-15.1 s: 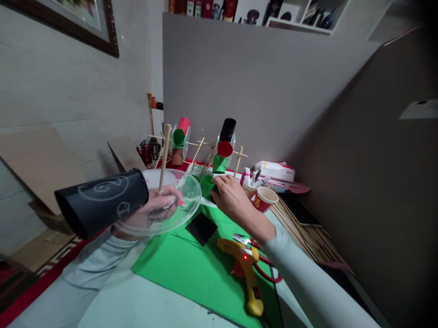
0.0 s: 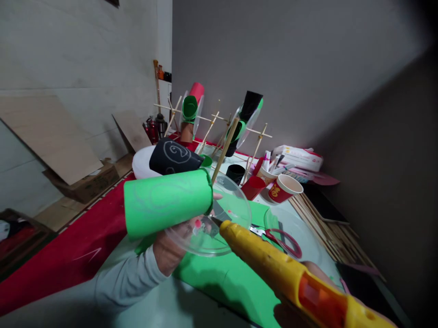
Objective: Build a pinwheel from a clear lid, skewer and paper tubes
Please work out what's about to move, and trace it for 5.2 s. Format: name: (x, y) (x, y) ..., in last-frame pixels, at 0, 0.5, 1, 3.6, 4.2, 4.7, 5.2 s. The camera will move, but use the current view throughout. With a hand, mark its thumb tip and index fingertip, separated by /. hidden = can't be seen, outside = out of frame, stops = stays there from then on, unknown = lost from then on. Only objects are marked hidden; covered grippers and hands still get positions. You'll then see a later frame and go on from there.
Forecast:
yellow hot glue gun: hidden hidden (295, 227) (295, 241) (310, 248) (302, 263) (311, 247)
clear lid with skewer and black paper tube: hidden (204, 211) (209, 211) (209, 217) (212, 218) (212, 221) (206, 209)
green paper tube: hidden (163, 201) (163, 191) (159, 193) (165, 194) (165, 200) (155, 186)

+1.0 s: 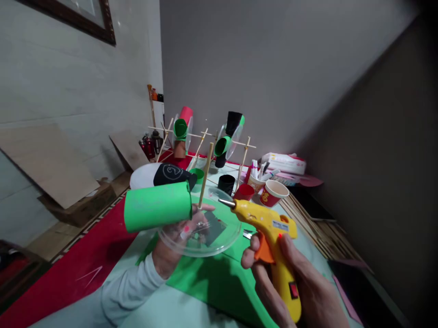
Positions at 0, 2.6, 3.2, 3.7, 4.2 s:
yellow hot glue gun: (270, 228) (270, 239) (280, 244) (279, 258) (288, 244)
left hand: (204, 213)/(210, 217) (207, 215)/(215, 217) (207, 218)/(215, 219) (201, 224)/(217, 221) (206, 210)/(209, 211)
right hand: (276, 232)/(248, 251) (276, 243)/(246, 283) (279, 254)/(264, 322) (267, 280)/(273, 318) (279, 260)/(284, 275)

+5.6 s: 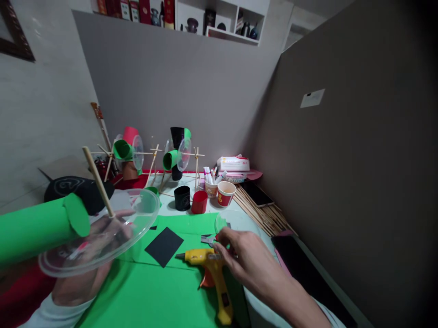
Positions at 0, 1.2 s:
clear lid with skewer and black paper tube: (109, 230) (125, 237)
green paper tube: (40, 230) (49, 239)
left hand: (128, 216)/(129, 212) (131, 227)/(144, 222)
right hand: (215, 243)/(220, 251) (198, 205)/(200, 195)

